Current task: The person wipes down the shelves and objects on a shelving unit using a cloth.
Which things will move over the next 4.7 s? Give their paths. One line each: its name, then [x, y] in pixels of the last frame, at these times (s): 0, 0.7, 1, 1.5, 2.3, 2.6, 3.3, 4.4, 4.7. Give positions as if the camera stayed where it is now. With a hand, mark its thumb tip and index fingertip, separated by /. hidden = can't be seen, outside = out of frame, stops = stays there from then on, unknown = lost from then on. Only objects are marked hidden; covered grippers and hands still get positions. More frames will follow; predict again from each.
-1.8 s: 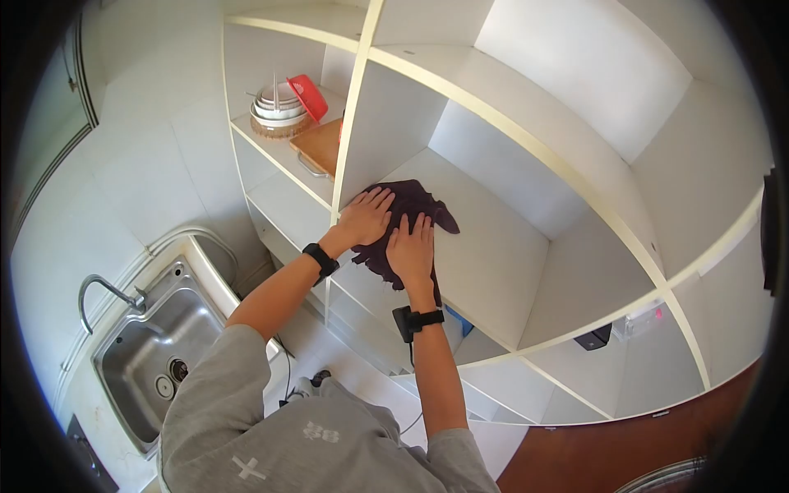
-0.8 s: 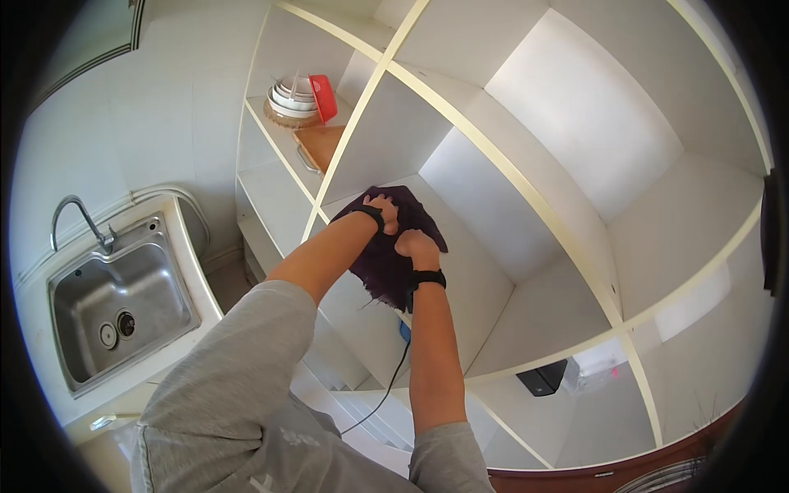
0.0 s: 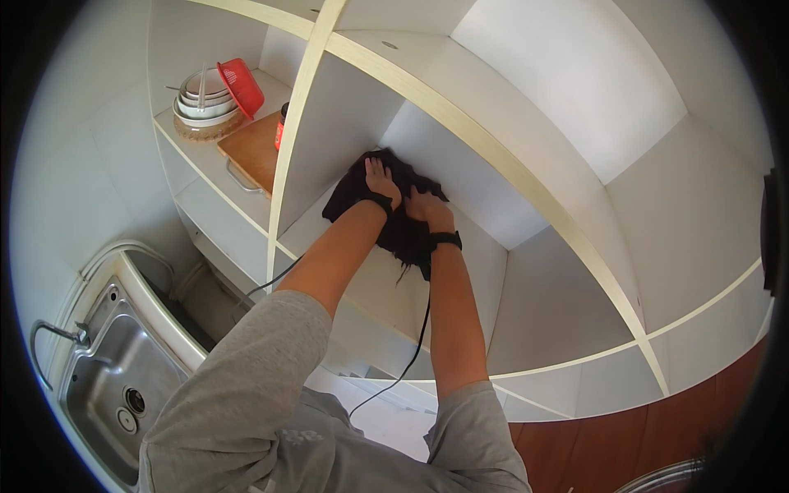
dark purple cloth: [390, 210] [447, 240] [458, 251] [457, 274] [443, 327] [423, 328] [351, 260] [461, 327] [452, 325]
left hand: [390, 191]/[382, 167] [461, 240]/[455, 216] [472, 253]/[468, 230] unknown
right hand: [403, 199]/[414, 188] [473, 254]/[485, 253] [483, 275]/[490, 272] [473, 302]/[480, 301] [457, 359]/[470, 340] [423, 348]/[458, 329] [337, 273]/[357, 243] [453, 349]/[483, 325] [448, 350]/[475, 323]

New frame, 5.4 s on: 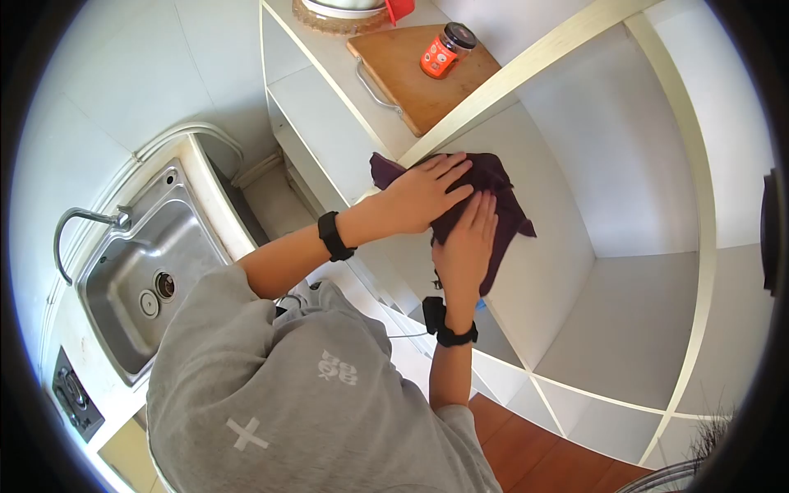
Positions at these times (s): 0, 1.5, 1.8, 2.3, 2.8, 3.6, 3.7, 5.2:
dark purple cloth: [469, 203] [514, 343] [518, 341] [481, 429] outside [661, 452] [677, 444] [661, 346]
left hand: [435, 214]/[466, 189] [496, 341]/[527, 318] [518, 319]/[533, 311] [480, 419]/[493, 413] outside unknown
right hand: [447, 234]/[479, 195] [529, 336]/[547, 325] [532, 348]/[537, 343] [510, 425]/[516, 418] outside/[500, 486] unknown

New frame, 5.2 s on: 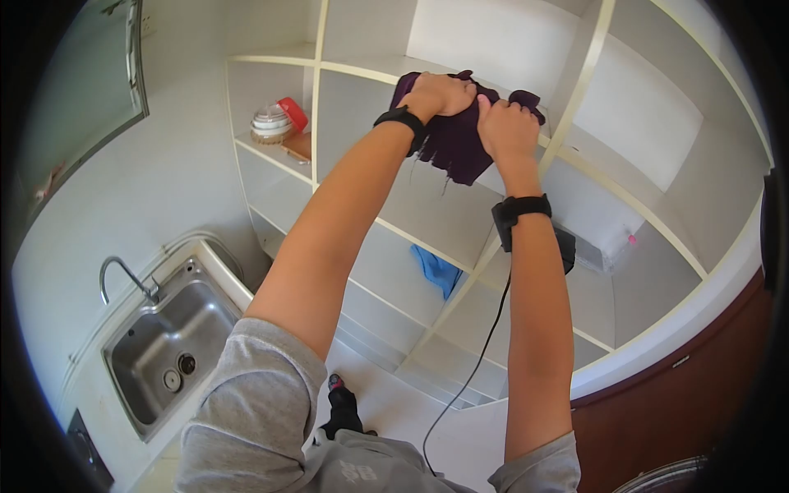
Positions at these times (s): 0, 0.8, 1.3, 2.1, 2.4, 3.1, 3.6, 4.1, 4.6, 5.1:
dark purple cloth: [459, 127] [484, 144] [380, 102] [454, 119] [461, 137] [399, 100] [433, 115] [382, 96] [372, 92] [375, 100]
left hand: [471, 89]/[461, 95] [484, 123]/[494, 102] [372, 79]/[372, 70] [438, 111]/[444, 96] [455, 113]/[456, 102] [398, 90]/[402, 62] [429, 83]/[432, 80] [383, 61]/[383, 57] [371, 56]/[377, 60] [365, 58]/[367, 65]
right hand: [482, 96]/[504, 113] [508, 133]/[516, 110] [397, 89]/[397, 68] [469, 117]/[489, 92] [477, 121]/[492, 96] [422, 72]/[444, 69] [456, 77]/[477, 98] [379, 61]/[394, 71] [375, 61]/[382, 67] [367, 66]/[377, 73]

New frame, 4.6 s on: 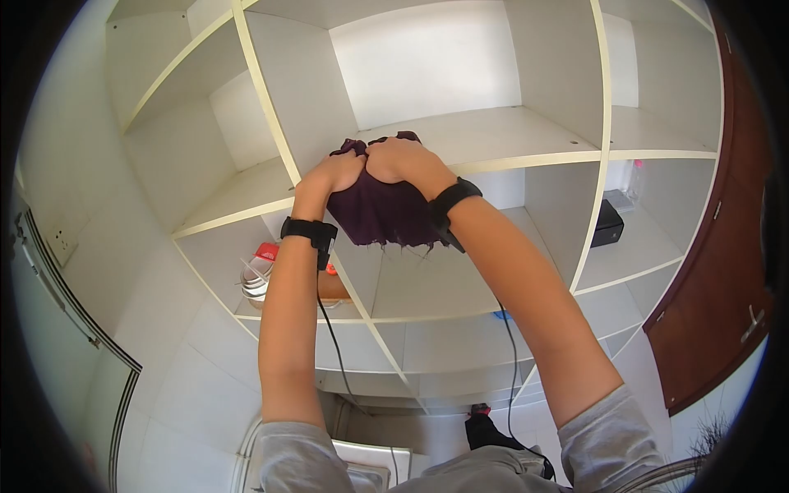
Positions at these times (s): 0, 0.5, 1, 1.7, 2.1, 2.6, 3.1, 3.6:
dark purple cloth: [385, 195] [404, 204] [502, 192] [542, 192] [528, 189] [521, 178] [538, 183] [551, 196]
left hand: [360, 155]/[360, 154] [365, 162]/[361, 168] [496, 145]/[479, 153] [538, 168]/[525, 147] [527, 135]/[506, 139] [513, 135]/[483, 126] [526, 135]/[500, 142] [537, 156]/[523, 160]
right hand: [372, 159]/[376, 161] [382, 172]/[385, 172] [525, 137]/[528, 146] [565, 149]/[571, 153] [525, 127]/[539, 135] [528, 132]/[531, 123] [550, 136]/[549, 146] [547, 138]/[545, 135]

